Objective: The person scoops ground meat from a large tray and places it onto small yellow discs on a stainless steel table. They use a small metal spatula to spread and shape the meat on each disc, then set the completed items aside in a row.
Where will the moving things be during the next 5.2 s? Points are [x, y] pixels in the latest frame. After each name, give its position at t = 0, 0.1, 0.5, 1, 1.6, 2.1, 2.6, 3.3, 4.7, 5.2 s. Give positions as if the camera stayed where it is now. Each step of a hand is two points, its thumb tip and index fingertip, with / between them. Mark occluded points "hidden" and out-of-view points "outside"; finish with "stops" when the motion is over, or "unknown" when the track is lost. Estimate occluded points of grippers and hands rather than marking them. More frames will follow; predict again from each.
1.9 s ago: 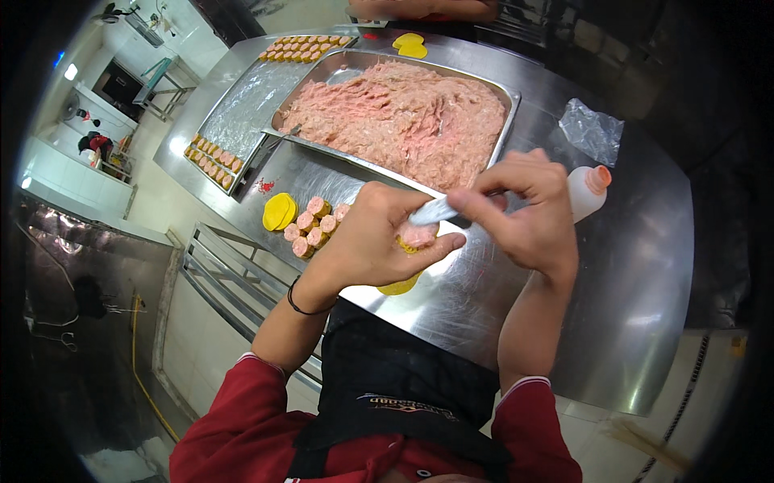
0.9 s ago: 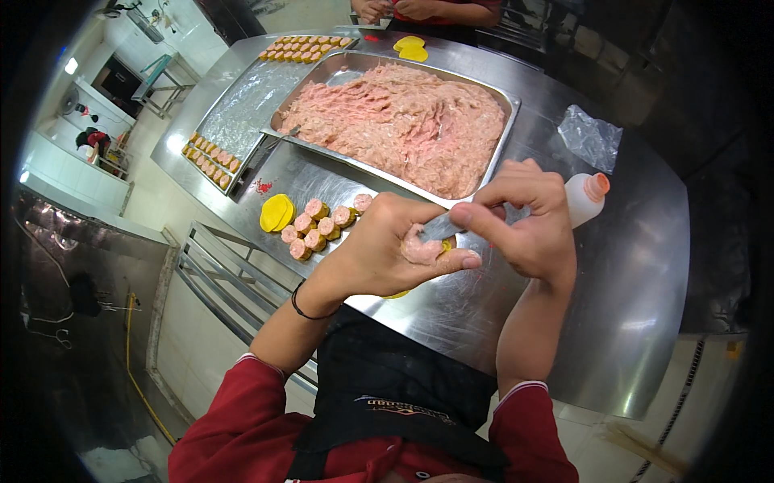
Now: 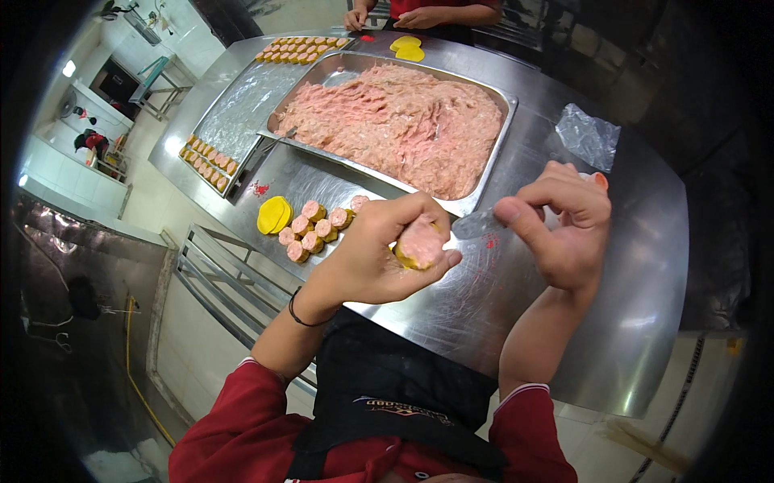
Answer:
small metal spatula: [481, 223] [466, 227] [447, 225] [447, 230] [447, 149] [434, 137] [429, 139] [422, 222] [421, 241] [433, 236]
yellow wrapper with meat filling: [420, 244] [421, 244] [418, 252] [416, 256] [401, 285] [388, 297] [391, 297] [393, 239] [412, 263] [396, 255]
left hand: [455, 266]/[442, 228] [462, 266]/[441, 238] [464, 257]/[440, 233] [461, 265]/[438, 242] [424, 290]/[412, 286] [406, 285]/[396, 287] [410, 287]/[399, 288] [425, 246]/[413, 243] [446, 267]/[422, 250] [446, 266]/[427, 246]
right hand: [491, 208]/[516, 213] [478, 216]/[501, 218] [468, 212]/[492, 216] [468, 213]/[491, 219] [470, 156]/[472, 154] [446, 132]/[449, 131] [440, 137]/[444, 136] [436, 205]/[443, 220] [445, 223]/[476, 231] [446, 230]/[478, 234]

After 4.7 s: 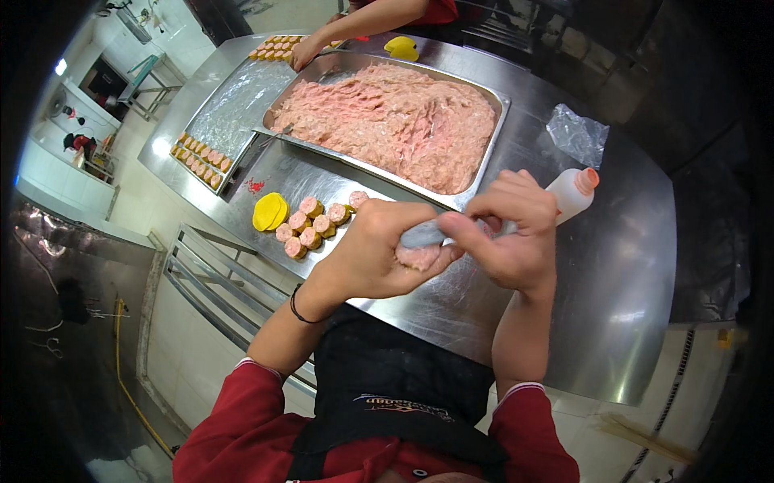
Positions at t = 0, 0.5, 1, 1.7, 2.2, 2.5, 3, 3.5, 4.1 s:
small metal spatula: [428, 232] [440, 226] [417, 231] [453, 242] [514, 224] [502, 229] [489, 223] [505, 237] [462, 255]
yellow wrapper with meat filling: [418, 254] [404, 246] [410, 251] [419, 259] [421, 284] [438, 313] [439, 312] [449, 278] [439, 252]
left hand: [452, 256]/[428, 241] [453, 256]/[434, 237] [444, 258]/[429, 236] [459, 269]/[430, 250] [452, 296]/[436, 293] [462, 320]/[451, 316] [462, 318]/[453, 314] [467, 289]/[467, 272] [469, 269]/[452, 261]
right hand: [452, 214]/[481, 221] [453, 221]/[483, 224] [439, 219]/[468, 225] [463, 220]/[490, 229] [527, 226]/[522, 230] [514, 246]/[513, 239] [501, 235]/[502, 232] [514, 251]/[510, 245] [486, 269]/[485, 255]

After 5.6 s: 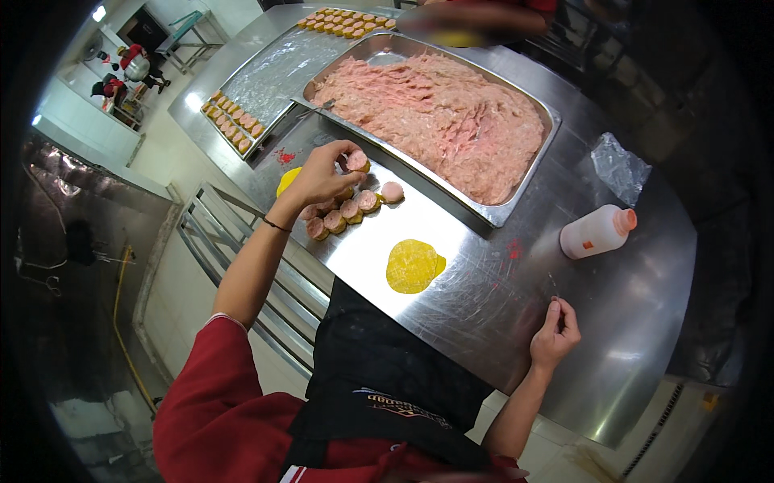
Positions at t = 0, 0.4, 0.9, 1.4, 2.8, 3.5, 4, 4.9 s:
small metal spatula: [554, 290] [561, 288] [560, 287] [559, 288] [474, 248] [466, 244] [493, 215] hidden
yellow wrapper with meat filling: [357, 162] [368, 176] [361, 181] stops
yellow wrapper with meat filling: hidden hidden hidden hidden [438, 268] [436, 264] [375, 259] [384, 270]
left hand: [363, 177]/[357, 155] [356, 188]/[367, 166] [350, 191]/[359, 175] [353, 185]/[361, 160] [443, 262]/[448, 260] [435, 258]/[437, 254] [375, 248]/[376, 243] [400, 262]/[393, 257]
right hand: [557, 302]/[556, 299] [561, 302]/[560, 298] [559, 302]/[558, 298] [558, 302]/[558, 299] [460, 272]/[454, 267] [454, 270]/[447, 265] [497, 236]/[499, 230] [510, 127]/[511, 123]

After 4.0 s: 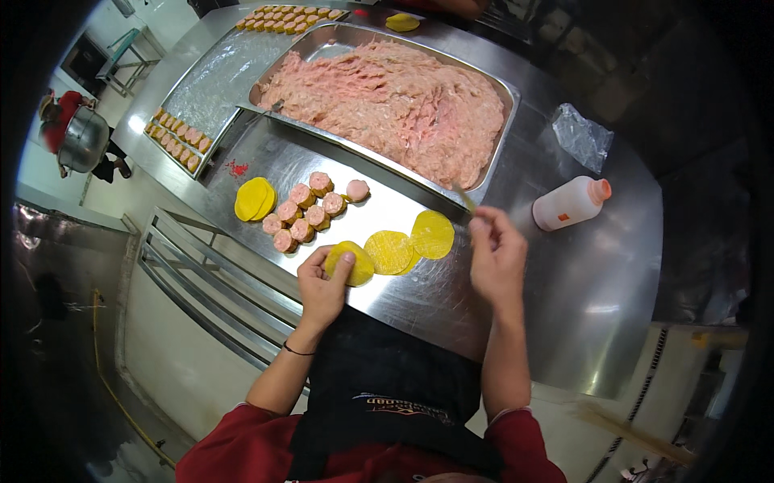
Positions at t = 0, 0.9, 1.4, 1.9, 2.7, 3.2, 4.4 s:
small metal spatula: [466, 199] hidden hidden [469, 112] [454, 151] [431, 191] [448, 184]
yellow wrapper with meat filling: [350, 263] [361, 272] [362, 272] [361, 272] [364, 270] [414, 205] [413, 209]
left hand: [348, 252]/[347, 246] [376, 262]/[368, 258] [375, 263]/[367, 259] [375, 263]/[367, 258] [375, 258]/[368, 254] [363, 183]/[413, 173] [400, 212]/[415, 190]
right hand: [473, 221]/[473, 214] [469, 108]/[470, 104] [479, 119]/[478, 114] [483, 115]/[483, 111] [469, 157]/[471, 154] [453, 216]/[439, 190] [466, 214]/[460, 188]

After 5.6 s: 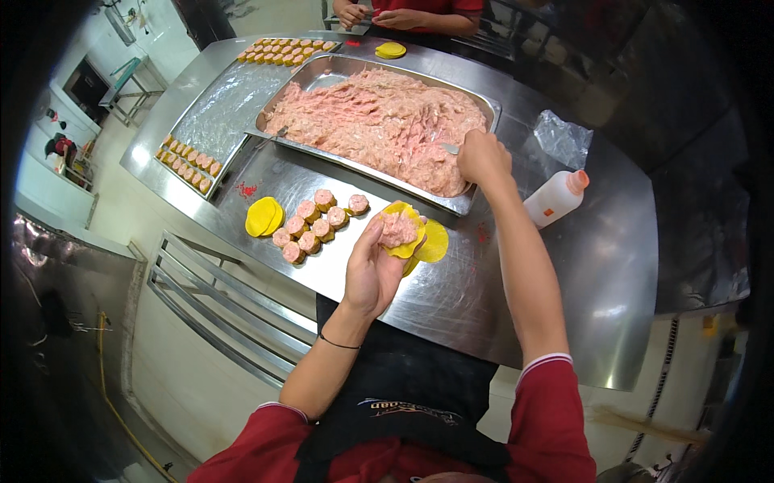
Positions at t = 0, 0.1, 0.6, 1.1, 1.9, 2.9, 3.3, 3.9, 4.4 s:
small metal spatula: [452, 149] [457, 153] [416, 222] [419, 219] [423, 213] [454, 141] [471, 159] [434, 231] [435, 253]
yellow wrapper with meat filling: [400, 229] [392, 231] [405, 228] [405, 226] [406, 226] [421, 236] [408, 233] [427, 235] [426, 260]
left hand: [375, 220]/[402, 204] [365, 222]/[396, 207] [377, 216]/[410, 200] [375, 216]/[407, 198] [381, 218]/[409, 196] [392, 220]/[424, 212] [378, 214]/[417, 206] [395, 223]/[429, 201] [449, 289]/[446, 256]
right hand: [465, 145]/[469, 145] [473, 151]/[478, 148] [435, 219]/[438, 225] [435, 220]/[445, 231] [441, 214]/[450, 224] [469, 148]/[467, 150] [486, 165]/[484, 168] [449, 228]/[459, 237] [450, 247]/[466, 251]

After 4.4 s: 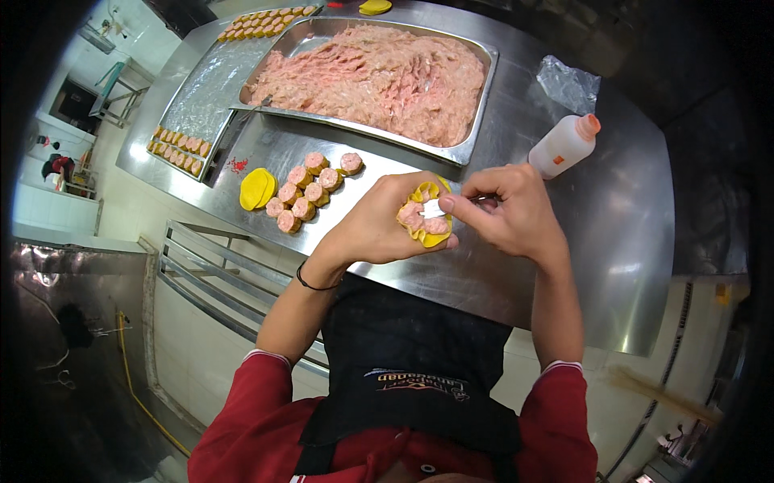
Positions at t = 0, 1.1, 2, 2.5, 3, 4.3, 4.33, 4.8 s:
small metal spatula: [434, 209] [459, 208] [431, 206] [450, 206] [438, 216] [457, 201] [452, 203] [437, 209]
yellow wrapper with meat filling: [424, 216] [431, 238] [408, 227] [402, 222] [403, 230] [418, 228] [415, 229] [408, 230]
left hand: [452, 247]/[446, 211] [446, 260]/[442, 231] [449, 239]/[435, 221] [432, 243]/[426, 216] [446, 255]/[430, 228] [446, 253]/[439, 221] [447, 252]/[437, 224] [449, 243]/[438, 215]
right hand: [449, 201]/[469, 204] [472, 199]/[489, 210] [452, 200]/[468, 208] [460, 199]/[473, 209] [451, 206]/[466, 211] [468, 196]/[484, 204] [466, 197]/[482, 204] [458, 202]/[480, 210]

